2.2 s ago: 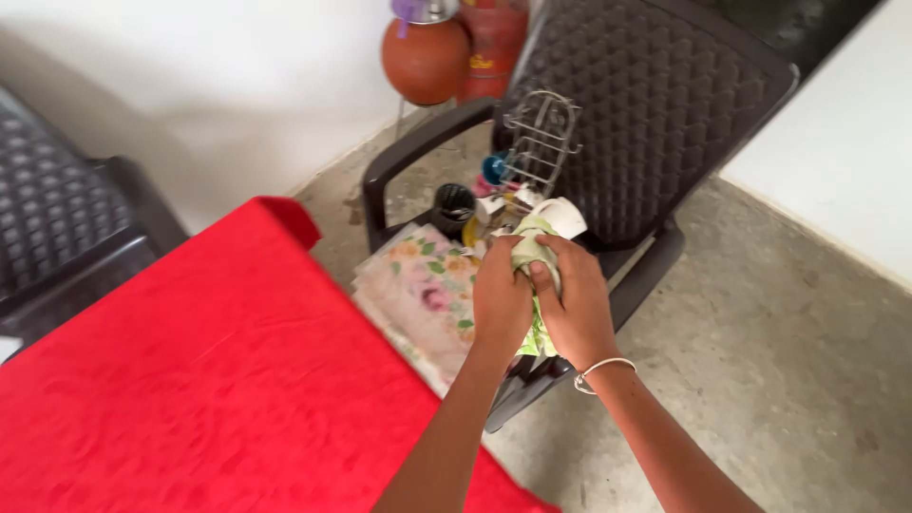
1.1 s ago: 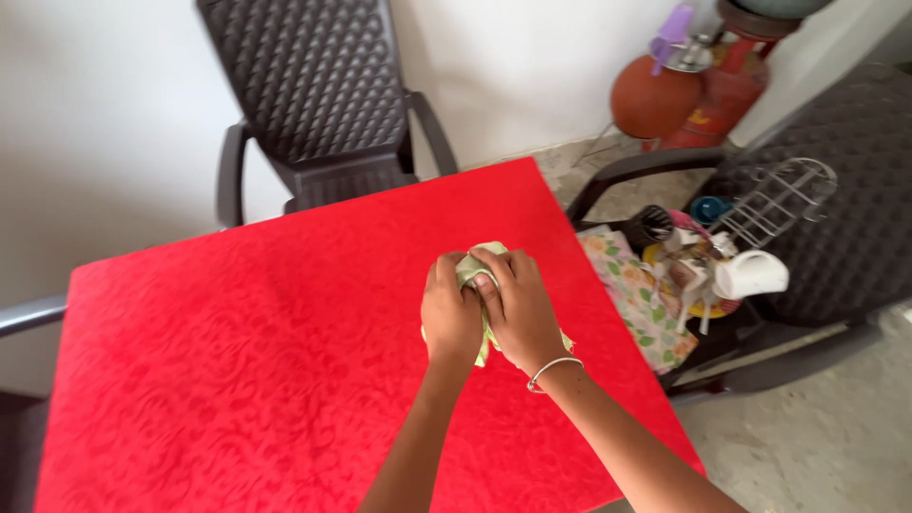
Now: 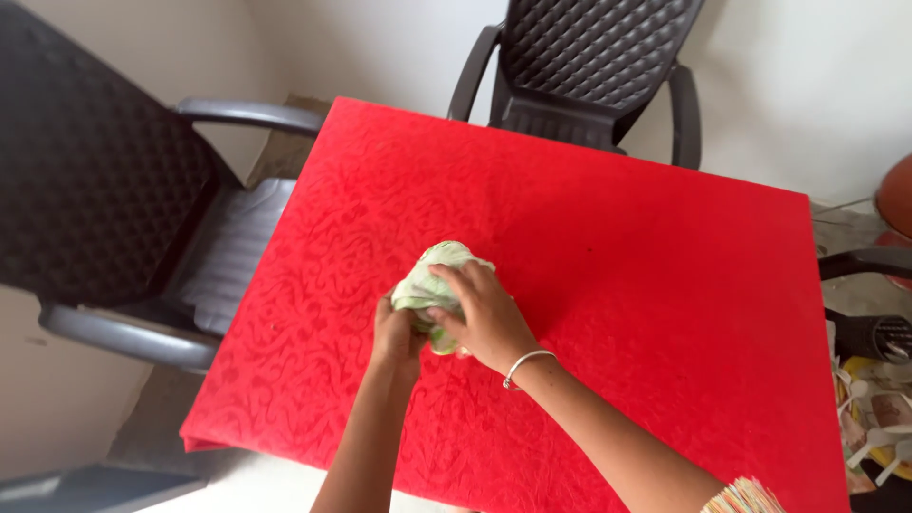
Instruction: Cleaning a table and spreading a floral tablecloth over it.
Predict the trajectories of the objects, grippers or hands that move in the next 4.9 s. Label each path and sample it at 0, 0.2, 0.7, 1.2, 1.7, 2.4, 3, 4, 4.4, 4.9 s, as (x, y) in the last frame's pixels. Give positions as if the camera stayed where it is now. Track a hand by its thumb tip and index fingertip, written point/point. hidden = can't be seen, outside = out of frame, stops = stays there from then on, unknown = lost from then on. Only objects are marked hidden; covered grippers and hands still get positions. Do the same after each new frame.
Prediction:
light green patterned cleaning cloth: (443, 289) (407, 305) (368, 331) (300, 346) (322, 314) (324, 306) (366, 244) (333, 272) (355, 238) (337, 211)
left hand: (418, 311)/(410, 287) (375, 323)/(382, 300) (313, 355)/(309, 326) (236, 388)/(208, 359) (263, 330)/(229, 321) (257, 330)/(239, 316) (281, 332)/(251, 322) (303, 321)/(260, 313) (311, 291)/(273, 277) (305, 252)/(282, 241)
right hand: (428, 311)/(432, 268) (382, 333)/(379, 293) (335, 368)/(307, 318) (261, 394)/(224, 355) (282, 324)/(252, 321) (295, 347)/(272, 340) (330, 224)/(302, 218) (304, 278)/(270, 279) (319, 232)/(291, 233) (314, 235)/(279, 225)

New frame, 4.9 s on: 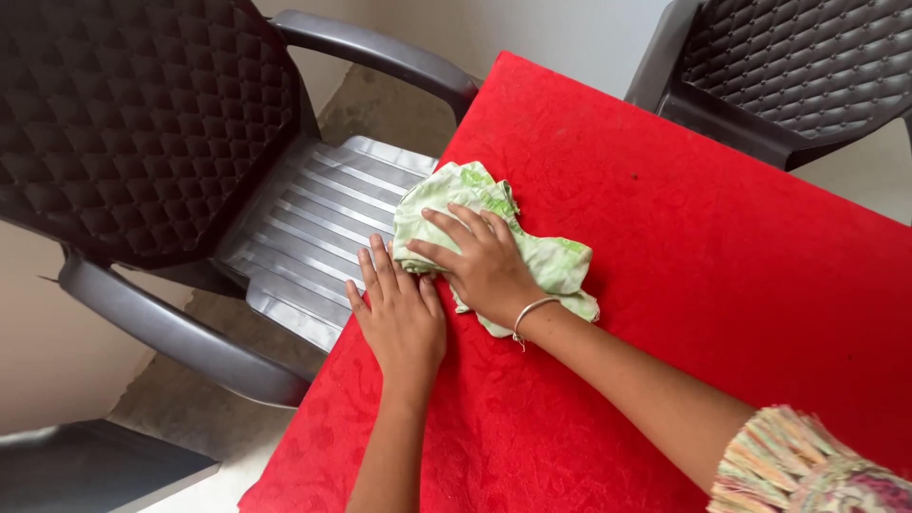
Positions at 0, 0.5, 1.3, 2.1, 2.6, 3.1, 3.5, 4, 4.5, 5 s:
light green patterned cleaning cloth: (487, 242) (525, 182) (524, 167) (553, 215) (663, 213) (614, 246) (649, 258) (742, 291) (684, 300) (787, 330)
left hand: (424, 278)/(395, 252) (428, 280)/(392, 245) (463, 227)/(441, 189) (492, 235)/(472, 211) (498, 238)/(478, 201) (529, 256)/(518, 212) (528, 264)/(515, 222) (538, 267)/(528, 221) (576, 279)/(568, 235) (589, 277)/(583, 230)
right hand: (447, 264)/(410, 243) (487, 159)/(459, 142) (489, 177)/(464, 147) (515, 220)/(494, 186) (662, 204)/(633, 171) (592, 241)/(571, 209) (628, 262)/(607, 233) (718, 291)/(721, 238) (659, 299)/(635, 266) (767, 331)/(761, 278)

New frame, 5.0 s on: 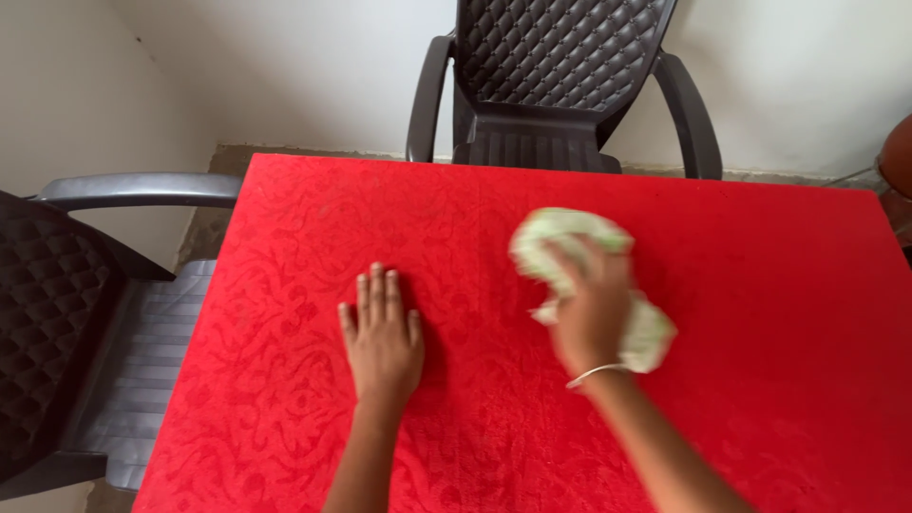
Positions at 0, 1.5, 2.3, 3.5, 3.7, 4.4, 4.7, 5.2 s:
light green patterned cleaning cloth: (589, 282) (632, 253) (798, 274) (834, 362) (763, 347) outside (858, 387) (840, 396)
left hand: (413, 306)/(389, 267) (529, 295)/(507, 258) (526, 291)/(505, 255) (625, 315)/(605, 271) (680, 351)/(657, 315) (685, 338)/(674, 294) (685, 347)/(674, 302) (688, 366)/(678, 318)
right hand: (578, 288)/(547, 246) (611, 246)/(570, 222) (785, 258)/(781, 217) (798, 357)/(799, 313) (712, 355)/(705, 310) (886, 395)/(894, 350) (819, 387)/(825, 336) (794, 400)/(777, 348)

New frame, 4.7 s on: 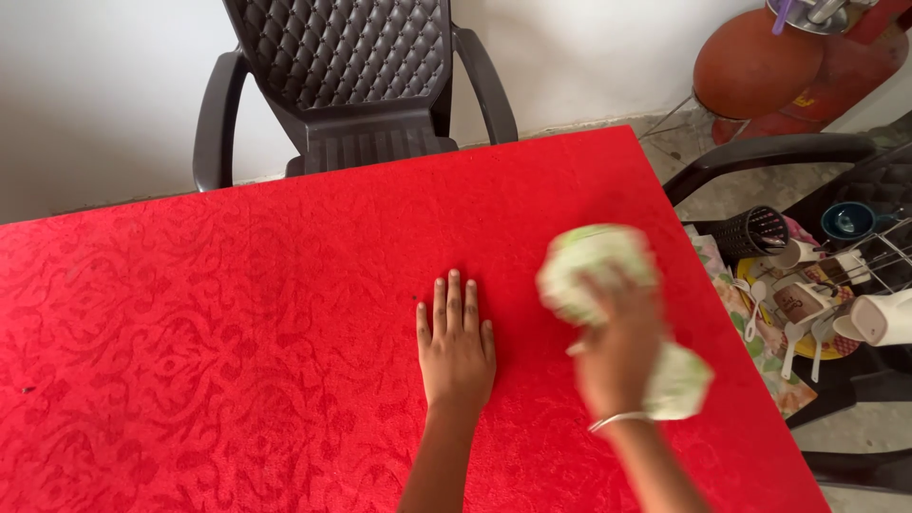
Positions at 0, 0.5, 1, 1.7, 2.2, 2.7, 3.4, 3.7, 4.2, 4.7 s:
light green patterned cleaning cloth: (620, 313) (623, 323) (682, 322) (732, 373) (564, 401) (748, 422) (675, 451) (756, 471) (566, 489) outside
left hand: (485, 320)/(468, 278) (491, 338)/(473, 293) (494, 336)/(476, 296) (497, 365)/(482, 320) (504, 396)/(475, 342) (495, 401)/(476, 354) (508, 439)/(487, 388) (509, 444)/(488, 392) (446, 486)/(445, 404) (403, 501)/(389, 442)
right hand: (595, 323)/(580, 274) (592, 339)/(563, 295) (674, 331)/(653, 281) (703, 379)/(685, 328) (543, 441)/(507, 394) (724, 433)/(712, 377) (658, 483)/(629, 425) (724, 472)/(718, 420) outside/(512, 510) outside

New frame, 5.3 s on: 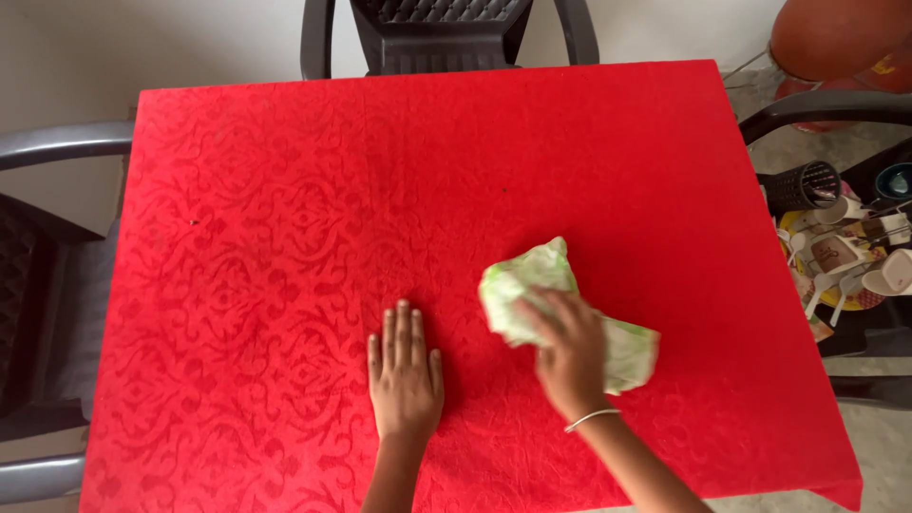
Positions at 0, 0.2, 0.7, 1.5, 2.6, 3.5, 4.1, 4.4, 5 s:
light green patterned cleaning cloth: (563, 316) (489, 354) (474, 327) (386, 372) (332, 463) (255, 407) (244, 456) (190, 371) (292, 327)
left hand: (430, 347)/(407, 309) (393, 364)/(388, 313) (343, 356)/(309, 331) (269, 378)/(277, 360) (220, 406)/(216, 389) (178, 434)/(168, 412) (124, 449)/(134, 437) (112, 471)/(133, 448) (234, 386)/(189, 371)
right hand: (544, 337)/(512, 306) (470, 390)/(430, 391) (457, 345)/(433, 347) (347, 411)/(347, 387) outside (228, 439)/(204, 436) outside (157, 403)/(124, 379) (302, 322)/(262, 323)

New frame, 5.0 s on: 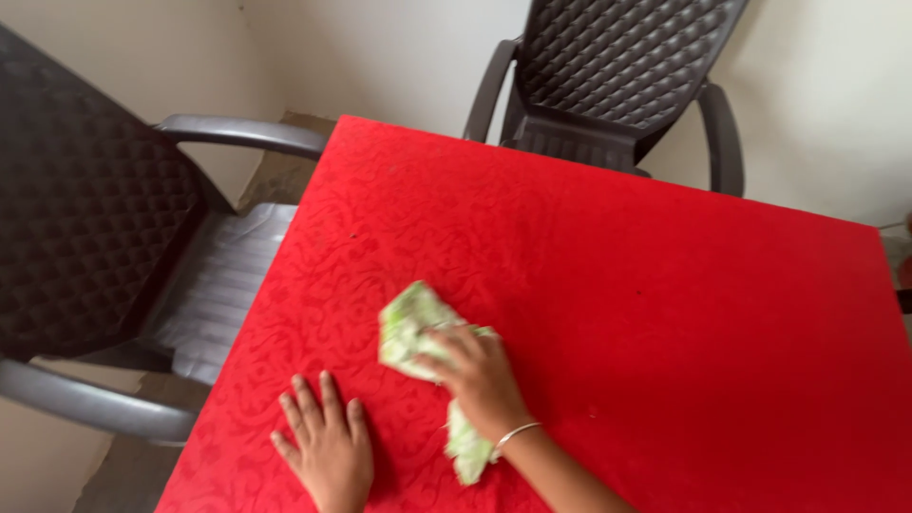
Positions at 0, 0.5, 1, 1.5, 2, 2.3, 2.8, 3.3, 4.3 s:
light green patterned cleaning cloth: (442, 368) (610, 343) (515, 361) (693, 377) (474, 360) (498, 314) (639, 289) (498, 312) (644, 285)
left hand: (356, 402)/(320, 374) (370, 398)/(334, 366) (458, 371)/(436, 331) (458, 372)/(437, 332) (396, 383)/(367, 354) (406, 378)/(370, 352) (403, 382)/(373, 357) (425, 312)/(414, 276) (438, 292)/(416, 260)
right hand: (451, 366)/(417, 356) (611, 347)/(610, 305) (497, 372)/(469, 342) (698, 390)/(703, 345) (455, 388)/(416, 357) (483, 302)/(441, 287) (634, 285)/(636, 241) (448, 336)/(422, 308) (629, 259)/(630, 221)

